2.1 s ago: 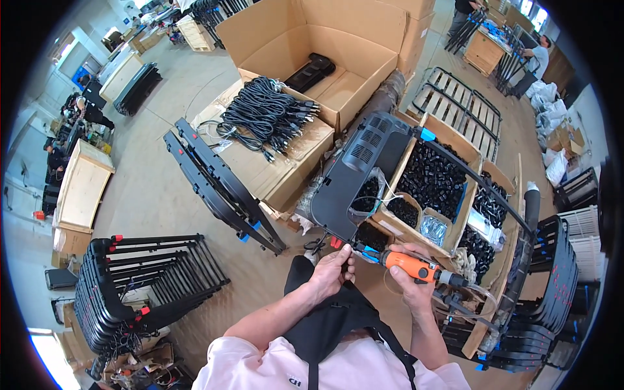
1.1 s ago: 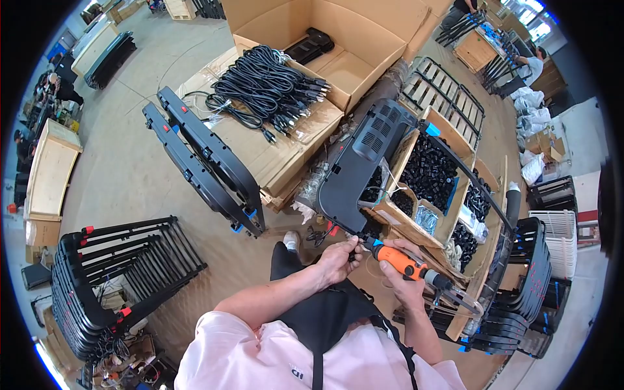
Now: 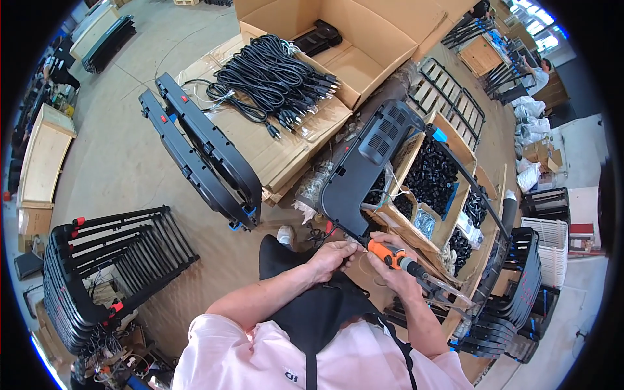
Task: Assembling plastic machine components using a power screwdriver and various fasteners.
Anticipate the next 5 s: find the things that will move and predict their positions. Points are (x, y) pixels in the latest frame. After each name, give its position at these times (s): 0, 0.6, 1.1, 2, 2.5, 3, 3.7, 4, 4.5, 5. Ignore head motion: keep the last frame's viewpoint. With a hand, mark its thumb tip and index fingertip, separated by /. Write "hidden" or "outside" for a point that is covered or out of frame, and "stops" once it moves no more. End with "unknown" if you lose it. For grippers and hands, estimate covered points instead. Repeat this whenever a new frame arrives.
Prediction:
orange power screwdriver: (388, 255) (397, 256) (391, 251) (369, 234) (395, 228) (393, 214) (365, 190) (362, 189) (398, 188) (460, 170)
left hand: (353, 245)/(361, 251) (346, 231)/(351, 239) (342, 226)/(349, 232) (339, 234)/(344, 240) (336, 213)/(341, 223) (341, 196)/(350, 202) (342, 204)/(349, 211) (333, 202)/(339, 209) (342, 173)/(349, 182) (405, 158)/(413, 165)
right hand: (372, 256)/(379, 240) (377, 258)/(388, 235) (371, 254)/(381, 230) (351, 238)/(355, 222) (373, 232)/(385, 205) (371, 218)/(383, 191) (346, 192)/(352, 174) (344, 194)/(349, 177) (377, 194)/(390, 167) (444, 170)/(453, 153)

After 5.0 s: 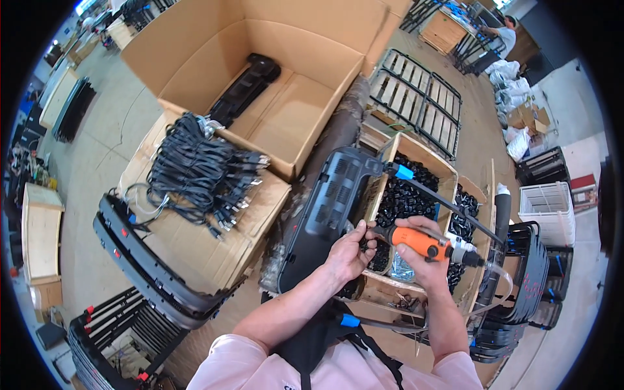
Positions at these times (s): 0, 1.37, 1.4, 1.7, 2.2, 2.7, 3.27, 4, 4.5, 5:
orange power screwdriver: (421, 243) (411, 155) (412, 155) (424, 163) (425, 170) (418, 157) (389, 137) (401, 150) (389, 155) (360, 147)
left hand: (362, 221)/(373, 225) (378, 196)/(385, 199) (377, 195)/(385, 198) (366, 180)/(375, 186) (366, 170)/(377, 171) (367, 168)/(377, 168) (373, 189)/(383, 191) (344, 168)/(353, 171) (337, 168)/(347, 168) (363, 221)/(370, 220)
right hand: (400, 249)/(412, 220) (399, 162)/(400, 148) (399, 162)/(400, 147) (409, 169)/(412, 148) (408, 175)/(412, 151) (401, 161)/(405, 139) (375, 146)/(378, 131) (384, 157)/(385, 134) (373, 164)/(372, 138) (344, 159)/(344, 140)

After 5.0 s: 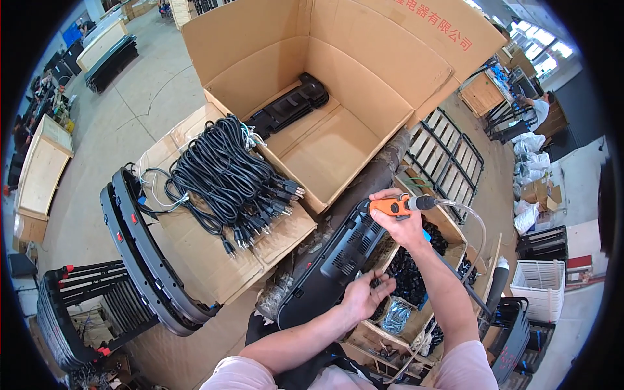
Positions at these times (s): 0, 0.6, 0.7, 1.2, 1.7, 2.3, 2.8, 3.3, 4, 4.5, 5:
orange power screwdriver: (392, 206) (402, 215) (420, 239) (435, 388) (441, 376) (437, 354) (432, 323) (425, 295) stops
left hand: (372, 273)/(379, 274) (348, 298)/(356, 300) (344, 296)/(351, 298) (352, 319)/(355, 324) (348, 321)/(339, 319) (381, 252)/(385, 236) (389, 250)/(387, 244) (365, 316)/(367, 314) (355, 318)/(358, 318) (355, 316)/(356, 319) (343, 315)/(346, 322)
right hand: (374, 214)/(379, 195) (383, 221)/(393, 199) (397, 241)/(410, 218) (428, 384)/(447, 372) (435, 375)/(449, 363) (433, 353)/(442, 342) (427, 319)/(435, 310) (404, 299)/(401, 299) (400, 309)/(398, 309) (379, 309)/(376, 308) (353, 316)/(354, 313)

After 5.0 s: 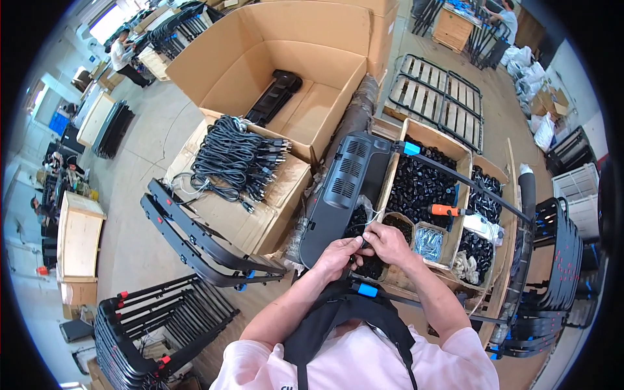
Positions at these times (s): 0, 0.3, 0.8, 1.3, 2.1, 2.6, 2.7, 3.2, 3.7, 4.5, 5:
left hand: (360, 238)/(367, 246) (349, 237)/(357, 245) (329, 260)/(339, 258) (316, 253)/(327, 251) (341, 232)/(351, 234) (335, 221)/(352, 226) (333, 228)/(350, 233) (335, 237)/(349, 238) (356, 245)/(366, 248) (390, 215)/(394, 220) (389, 213)/(398, 217)
right hand: (368, 235)/(370, 235) (357, 245)/(357, 235) (322, 232)/(321, 221) (335, 220)/(330, 211) (349, 228)/(346, 221) (347, 180)/(348, 170) (345, 165)/(345, 156) (342, 161)/(344, 152) (405, 233)/(403, 232) (399, 237)/(400, 236) (406, 223)/(404, 217)

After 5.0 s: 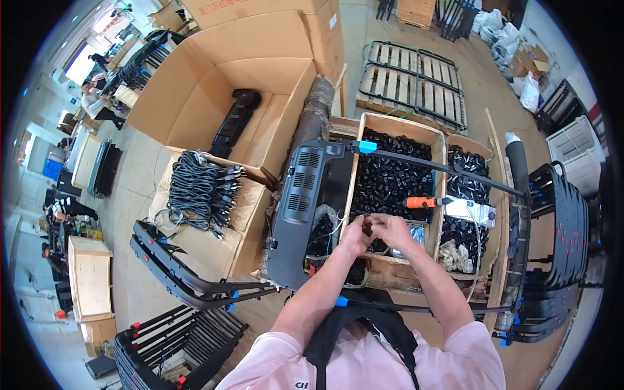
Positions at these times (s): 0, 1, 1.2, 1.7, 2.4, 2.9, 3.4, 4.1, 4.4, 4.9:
orange power screwdriver: (422, 203) (404, 194) (400, 193) (411, 204) (358, 197) (352, 193) (325, 156) (306, 145) (300, 142) (306, 148)
left hand: (361, 215)/(372, 218) (365, 242)/(371, 240) (359, 238)/(364, 238) (342, 209)/(350, 210) (318, 197)/(326, 195) (315, 195)/(323, 191) (320, 201)/(331, 200) (316, 200)/(325, 198) (311, 195)/(319, 194) (301, 187)/(307, 186)
right hand: (377, 225)/(375, 218) (392, 195)/(399, 186) (391, 197)/(397, 186) (396, 207)/(405, 187) (343, 201)/(354, 178) (336, 197)/(348, 173) (310, 161)/(319, 142) (294, 153)/(299, 136) (289, 154)/(292, 140) (293, 159)/(296, 139)

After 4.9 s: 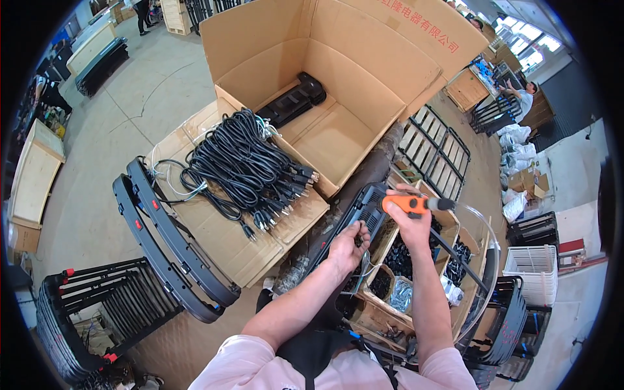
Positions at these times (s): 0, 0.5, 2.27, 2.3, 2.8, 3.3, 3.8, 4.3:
orange power screwdriver: (407, 204) (413, 231) (393, 287) (392, 288) (375, 282) (362, 273) (355, 270) (379, 299)
left hand: (356, 222)/(363, 224) (356, 218)/(363, 220) (332, 264)/(342, 266) (332, 265)/(341, 267) (336, 282)/(346, 282) (337, 292)/(344, 291) (333, 288)/(341, 288) (319, 277)/(328, 278)
right hand: (389, 206)/(398, 189) (397, 231)/(407, 212) (376, 289)/(388, 266) (376, 290)/(388, 267) (359, 283)/(372, 262) (344, 276)/(353, 257) (338, 275)/(346, 254) (360, 303)/(371, 279)

